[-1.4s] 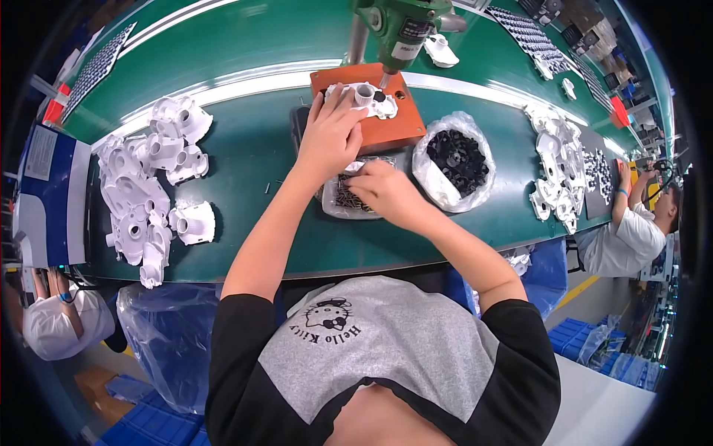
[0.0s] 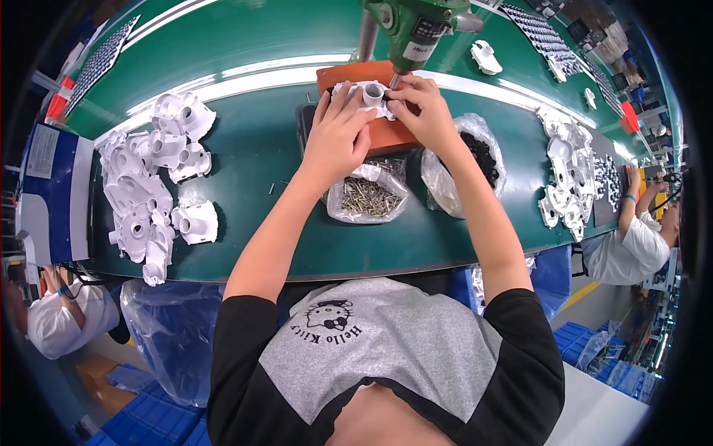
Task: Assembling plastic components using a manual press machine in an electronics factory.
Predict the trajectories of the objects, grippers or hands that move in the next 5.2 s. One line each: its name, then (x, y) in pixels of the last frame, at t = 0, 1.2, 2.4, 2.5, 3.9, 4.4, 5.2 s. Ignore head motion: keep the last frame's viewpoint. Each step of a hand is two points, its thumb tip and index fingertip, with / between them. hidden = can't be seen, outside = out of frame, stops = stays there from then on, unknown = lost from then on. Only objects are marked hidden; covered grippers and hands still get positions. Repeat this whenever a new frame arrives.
white plastic housing: (368, 99) (369, 99) hidden hidden hidden hidden (494, 58)
white plastic housing: (166, 148) (166, 148) (187, 116) (180, 119) (462, 212) (476, 218) (443, 213)
flat white plastic cover: hidden hidden (540, 188) (537, 186) (448, 179) (472, 200) (437, 222)
press lever with red knob: hidden (499, 102) outside stops
left hand: (362, 128)/(372, 113) (353, 131)/(360, 112) (206, 115)/(187, 93) (194, 132)/(174, 112) (407, 209)/(414, 178) (436, 229)/(455, 211) (424, 233)/(437, 215)
right hand: (392, 106)/(390, 94) (535, 238)/(521, 236) (521, 182)/(539, 178) (522, 182)/(541, 178) (455, 202)/(460, 153) (477, 214)/(475, 168) (443, 197)/(425, 194)

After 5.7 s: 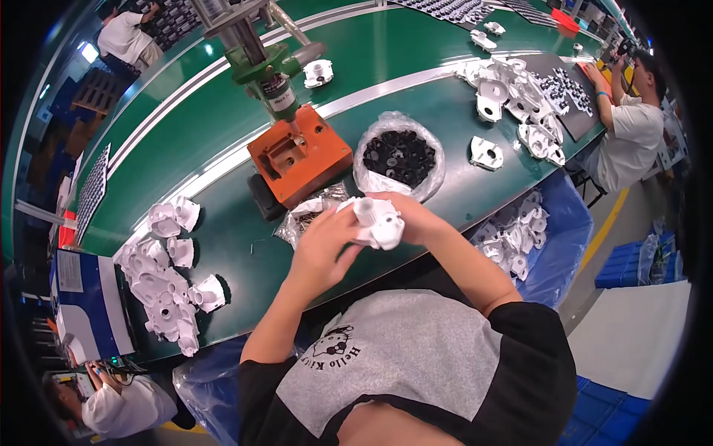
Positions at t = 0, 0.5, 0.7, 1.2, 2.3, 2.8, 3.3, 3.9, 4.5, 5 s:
white plastic housing: (374, 221) (277, 152) (276, 153) (279, 151) (280, 151) (278, 152) (280, 152) (281, 151) (284, 149) (296, 148)
small black gear: hidden hidden hidden (349, 132) (302, 139) stops
left hand: (357, 244)/(358, 224) (295, 157)/(289, 156) (294, 160)/(289, 159) (323, 179)/(293, 162) (297, 173)/(290, 160) (296, 173)/(289, 160) (297, 172)/(290, 162) (299, 173)/(292, 160) (310, 174)/(292, 159) (324, 178)/(295, 161)
right hand: (368, 193)/(354, 209) (383, 156)/(381, 153) (379, 161)/(378, 157) (349, 129)/(353, 126) (317, 233)/(317, 225) (319, 175)/(314, 171) (309, 127)/(312, 120) (312, 134)/(313, 128) (321, 148)/(309, 136) outside

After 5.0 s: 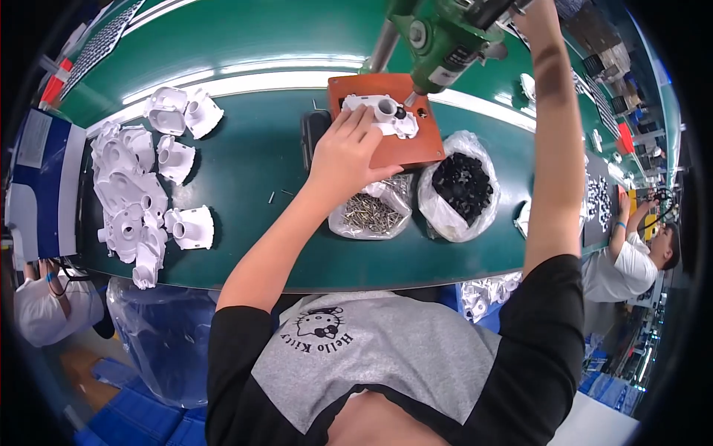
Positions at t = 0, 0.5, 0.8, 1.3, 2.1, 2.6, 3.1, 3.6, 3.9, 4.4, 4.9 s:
white plastic housing: (382, 116) (380, 115) (399, 119) (438, 155) (320, 48) (468, 103) stops
white plastic housing: (203, 114) (203, 114) (203, 114) (203, 114) (203, 114) (199, 112) (430, 267) (424, 248) (433, 257) (405, 121) (391, 116)
flat white plastic cover: (522, 220) hidden hidden hidden (520, 216) (519, 213) (479, 267) (440, 243) hidden hidden hidden
press lever with red knob: hidden hidden (517, 127) (541, 33) (497, 14) stops
left hand: (394, 165)/(376, 130) (391, 163)/(370, 129) (387, 162)/(368, 128) (370, 109)/(372, 79) (257, 68)/(236, 50) (201, 98)/(195, 97) (409, 215)/(426, 210) (405, 242)/(407, 236) (400, 266)/(422, 239) (370, 127)/(375, 120) (380, 133)/(371, 124)

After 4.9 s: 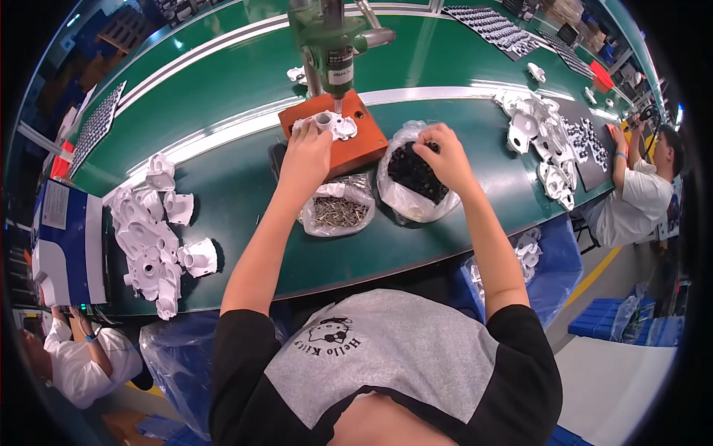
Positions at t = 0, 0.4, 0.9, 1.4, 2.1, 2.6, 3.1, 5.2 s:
white plastic housing: (329, 126) (325, 128) (320, 129) (319, 132) (322, 131) (322, 131) (317, 132) (313, 124)
press lever with red knob: (367, 13) (367, 13) hidden hidden hidden hidden hidden outside
small black gear: (423, 145) (345, 123) (344, 119) (344, 120) (338, 123) stops
left hand: (334, 145)/(326, 140) (352, 163)/(332, 140) (350, 159)/(330, 138) (344, 155)/(331, 137) (337, 154)/(329, 137) (337, 153)/(329, 137) (337, 153)/(330, 136) (336, 159)/(329, 142)
right hand: (415, 148)/(419, 144) (345, 117)/(351, 110) (346, 114)/(349, 111) (344, 118)/(351, 105) (332, 212)/(332, 203) (336, 208)/(332, 201) (358, 146)/(356, 128) outside

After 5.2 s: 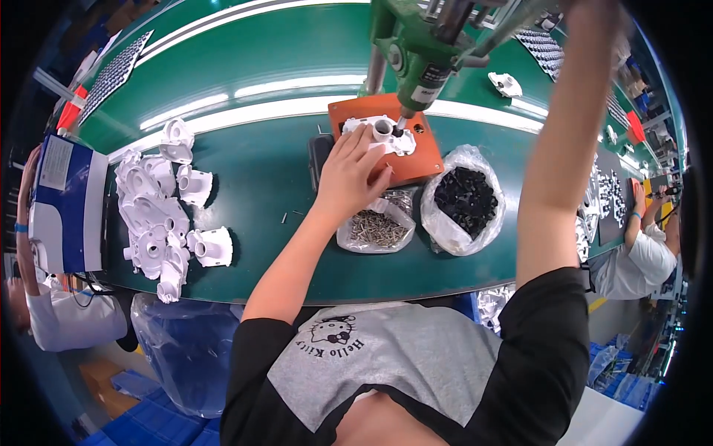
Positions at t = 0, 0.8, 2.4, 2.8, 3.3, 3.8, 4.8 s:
white plastic housing: (382, 135) (386, 147) (206, 115) (211, 90) (323, 109) stops
white plastic housing: (194, 186) (194, 186) (220, 155) (234, 84) (454, 265) (438, 268) (416, 147)
flat white plastic cover: hidden hidden (542, 204) (531, 222) (453, 245) (444, 260) hidden
press lever with red knob: (515, 20) (504, 1) (448, 11) (448, 11) (448, 11) hidden hidden
left hand: (385, 168)/(382, 147) (397, 159)/(384, 122) (210, 149)/(201, 142) (238, 83)/(229, 72) (432, 239)/(443, 216) (433, 259)/(440, 232) (382, 144)/(377, 136)

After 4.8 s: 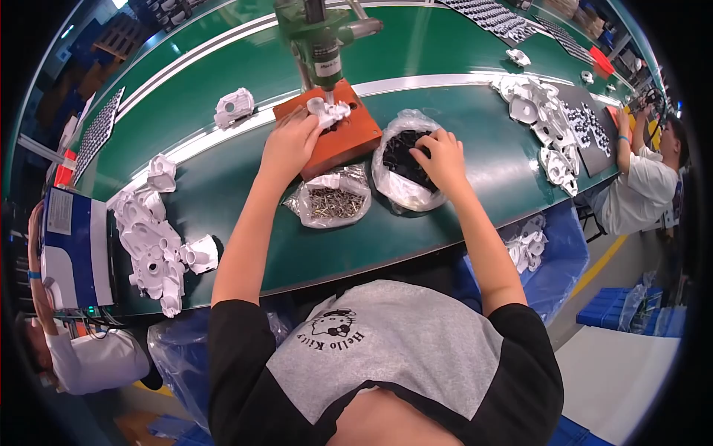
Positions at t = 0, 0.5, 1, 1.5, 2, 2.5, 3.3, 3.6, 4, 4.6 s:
white plastic housing: (326, 114) (313, 119) stops
small black gear: hidden (420, 148) (353, 98) (336, 112) stops
left hand: (319, 130)/(314, 125) (327, 142)/(319, 133) stops
right hand: (416, 151)/(420, 145) (413, 149)/(420, 146) (354, 97)/(350, 92) (341, 124)/(339, 114) (333, 211)/(332, 204) (342, 154)/(340, 147) (337, 104)/(342, 101) (340, 109)/(343, 104) (349, 124)/(338, 112) (365, 115)/(357, 105)

